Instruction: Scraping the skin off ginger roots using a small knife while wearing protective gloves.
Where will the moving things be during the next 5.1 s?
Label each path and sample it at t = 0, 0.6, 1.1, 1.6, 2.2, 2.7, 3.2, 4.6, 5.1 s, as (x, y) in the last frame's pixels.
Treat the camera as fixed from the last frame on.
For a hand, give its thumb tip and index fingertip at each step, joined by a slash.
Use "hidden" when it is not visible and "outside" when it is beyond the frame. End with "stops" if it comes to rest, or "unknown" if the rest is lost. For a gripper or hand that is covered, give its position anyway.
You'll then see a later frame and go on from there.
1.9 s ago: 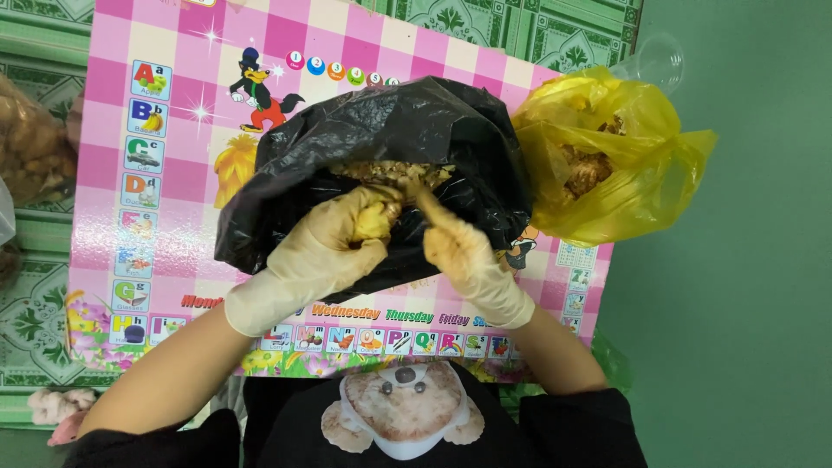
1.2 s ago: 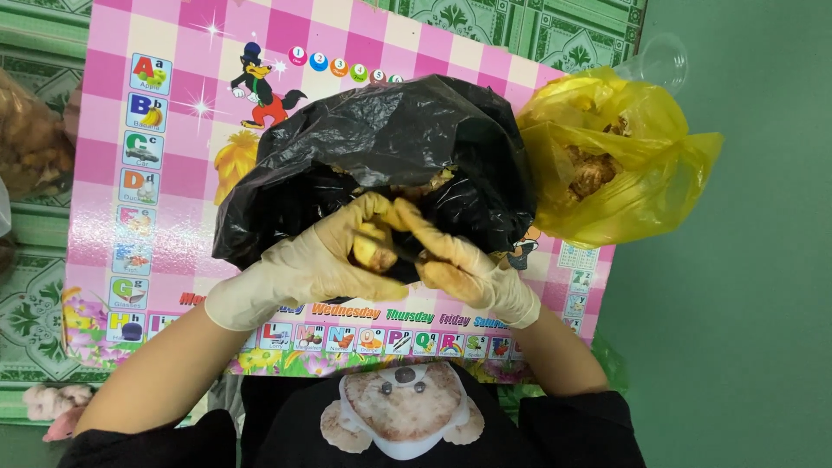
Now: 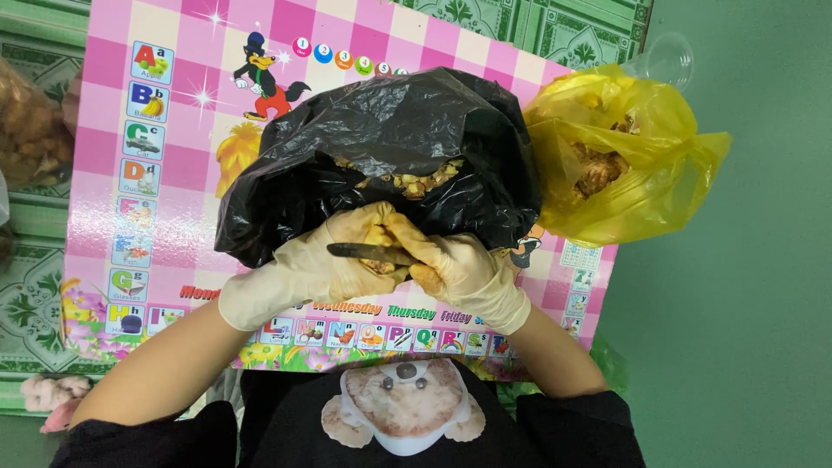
partly peeled ginger root: (378, 244) (370, 225) (376, 257) (376, 244) (373, 244) (368, 252) (374, 249) (366, 227) (368, 257)
small knife with yellow handle: (383, 255) (429, 209) (386, 270) (384, 246) (384, 239) (399, 257) (381, 264) (396, 230) (374, 295)
left hand: (377, 218)/(383, 230) (394, 252)/(379, 232) (394, 267)/(390, 230) (407, 267)/(399, 229) (406, 263)/(394, 226) (387, 281)/(386, 233) (401, 240)/(397, 232) (385, 256)/(407, 224) (359, 284)/(401, 237)
right hand: (412, 267)/(398, 238) (437, 225)/(412, 190) (418, 274)/(388, 240) (411, 265)/(399, 221) (412, 250)/(401, 204) (426, 254)/(407, 202) (415, 270)/(395, 240) (419, 259)/(411, 208) (420, 293)/(410, 236)

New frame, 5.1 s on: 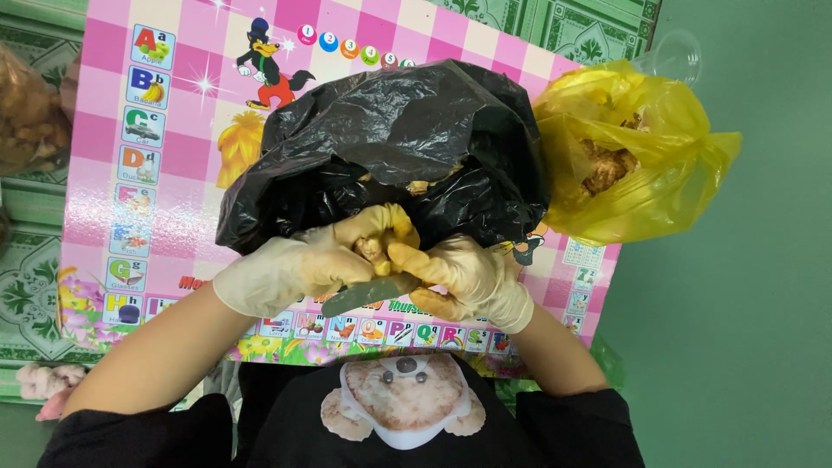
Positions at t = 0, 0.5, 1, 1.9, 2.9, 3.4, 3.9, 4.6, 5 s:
partly peeled ginger root: (373, 251) (378, 259) (379, 260) (374, 244) (375, 193) (376, 188) (379, 232) (381, 245) (388, 229)
small knife with yellow handle: (378, 289) (377, 299) (373, 301) (369, 266) (427, 194) (423, 191) (406, 242) (385, 269) (388, 246)
left hand: (363, 277)/(406, 231) (361, 294)/(425, 250) (375, 295)/(411, 259) (413, 275)/(416, 250) (407, 219)/(390, 180) (405, 212)/(399, 186) (417, 277)/(408, 217) (415, 304)/(405, 234) (415, 274)/(401, 226)
right hand: (425, 288)/(416, 230) (418, 305)/(404, 244) (419, 316)/(400, 254) (408, 290)/(390, 255) (445, 212)/(427, 239) (436, 225)/(422, 189) (430, 249)/(421, 191) (430, 278)/(418, 223) (430, 261)/(424, 209)

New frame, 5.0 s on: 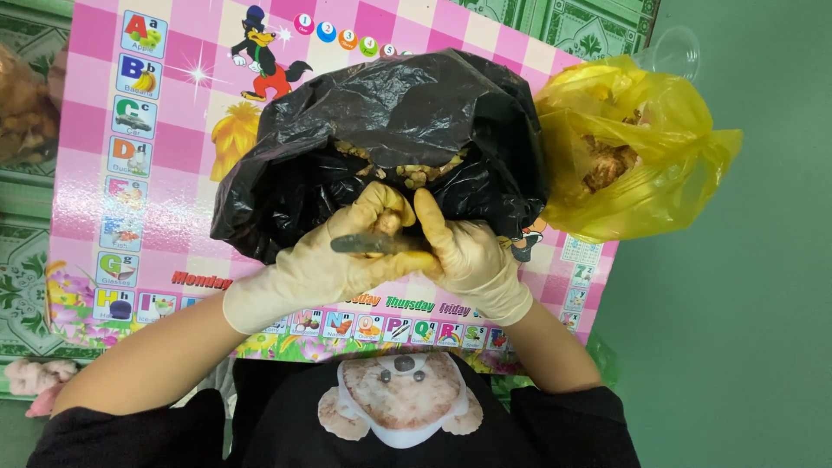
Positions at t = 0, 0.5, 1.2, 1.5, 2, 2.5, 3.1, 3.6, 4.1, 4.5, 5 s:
partly peeled ginger root: (386, 226) (380, 227) (384, 241) (384, 232) (386, 213) (388, 223) (387, 223) (393, 224) (391, 205) stops
small knife with yellow handle: (386, 243) (407, 218) (383, 261) (382, 253) (383, 230) (408, 201) (393, 248) (387, 246) (385, 213) (383, 218) (390, 229)
left hand: (414, 272)/(400, 222) (426, 259)/(415, 195) (409, 298)/(389, 225) (416, 296)/(403, 223) (407, 198)/(403, 198) (397, 236)/(389, 201) (410, 268)/(397, 192) (405, 247)/(391, 189) (415, 234)/(405, 193) (408, 243)/(387, 231) (408, 248)/(389, 208)
right hand: (428, 258)/(423, 205) (434, 232)/(443, 172) (422, 273)/(404, 223) (413, 262)/(397, 201) (415, 246)/(413, 190) (430, 225)/(439, 174) (425, 262)/(418, 198) (417, 262)/(414, 206) (418, 234)/(416, 181) (418, 236)/(416, 185) (421, 247)/(417, 195)

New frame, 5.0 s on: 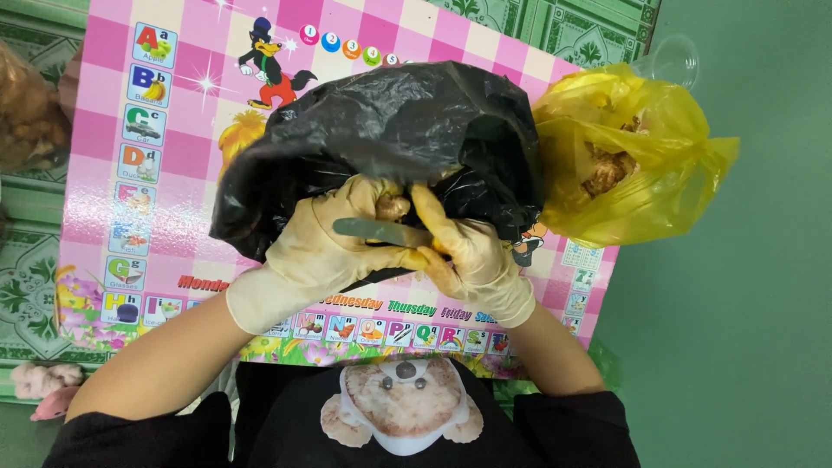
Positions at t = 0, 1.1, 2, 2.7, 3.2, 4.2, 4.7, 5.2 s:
partly peeled ginger root: (391, 209) (378, 218) (382, 239) (381, 228) (383, 235) (382, 236) (386, 240) (384, 245)
small knife with yellow handle: (391, 233) (403, 208) (384, 246) (393, 255) (377, 241) (393, 211) (417, 207) (395, 240)
left hand: (409, 251)/(390, 212) (428, 267)/(410, 209) (412, 279)/(414, 237) (411, 279)/(398, 225) (441, 283)/(425, 229) (425, 267)/(402, 222) (426, 264)/(400, 225) (423, 261)/(403, 234)
right hand: (422, 250)/(418, 199) (429, 227)/(429, 189) (422, 254)/(405, 215) (425, 265)/(409, 213) (415, 249)/(426, 256) (413, 245)/(405, 206) (434, 228)/(424, 194) (421, 265)/(412, 215)

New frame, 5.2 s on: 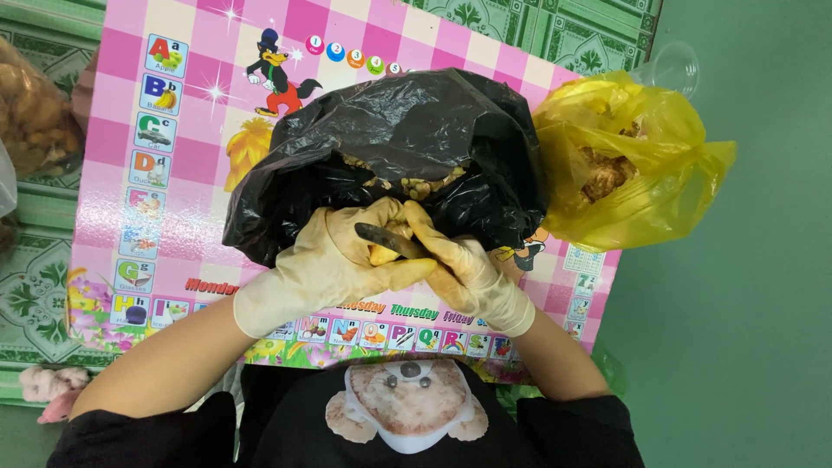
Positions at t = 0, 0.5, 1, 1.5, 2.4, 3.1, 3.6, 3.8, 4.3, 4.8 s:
small knife with yellow handle: (398, 243) (386, 230) (425, 203) (414, 193) (397, 245) (382, 240) (376, 236) (376, 238) (380, 234) (380, 222)
left hand: (425, 263)/(405, 237) (429, 259)/(397, 246) (433, 259)/(391, 246) (426, 258)/(395, 237) (420, 251)/(397, 235) (420, 241)/(385, 236) (421, 245)/(386, 236) (414, 238)/(382, 240) (411, 239)/(383, 233) (416, 237)/(390, 234)
right hand: (423, 268)/(415, 219) (425, 254)/(410, 214) (436, 232)/(429, 216) (442, 222)/(421, 254) (418, 269)/(411, 206) (407, 268)/(403, 219) (405, 258)/(397, 221) (405, 257)/(396, 221) (406, 255)/(399, 222) (404, 245)/(397, 213)

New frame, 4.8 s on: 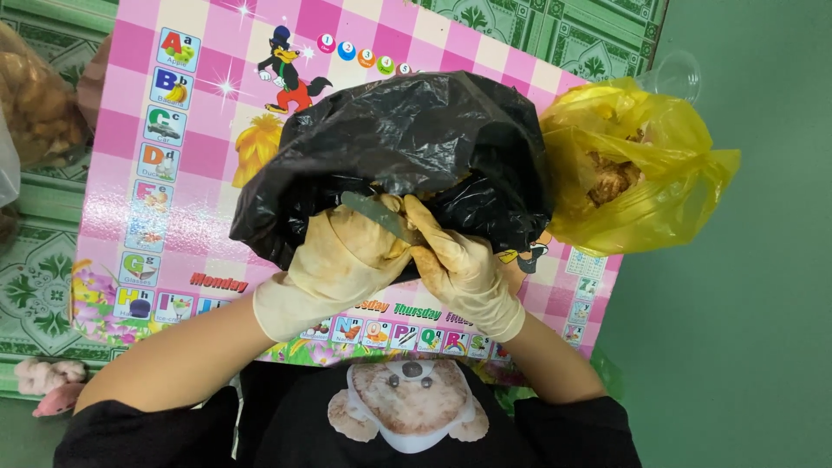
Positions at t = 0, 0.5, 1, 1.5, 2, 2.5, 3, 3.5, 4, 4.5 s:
small knife with yellow handle: (390, 221) (389, 221) (398, 217) (400, 218) (400, 220) (391, 214) (419, 190) (416, 193) (419, 212) (426, 221)
left hand: (424, 237)/(398, 233) (423, 255)/(393, 257) (416, 257)/(394, 264) (432, 236)/(408, 251) (422, 238)/(410, 243) (422, 237)/(418, 231) (437, 240)/(433, 217) (415, 215)/(429, 199) (434, 265)/(429, 198) (417, 244)/(414, 198)
right hand: (413, 244)/(407, 212) (419, 245)/(417, 217) (436, 245)/(430, 213) (439, 242)/(432, 216) (430, 244)/(426, 202) (419, 246)/(419, 211) (434, 227)/(430, 180) (423, 243)/(424, 185) (437, 242)/(428, 192) (447, 254)/(436, 235)

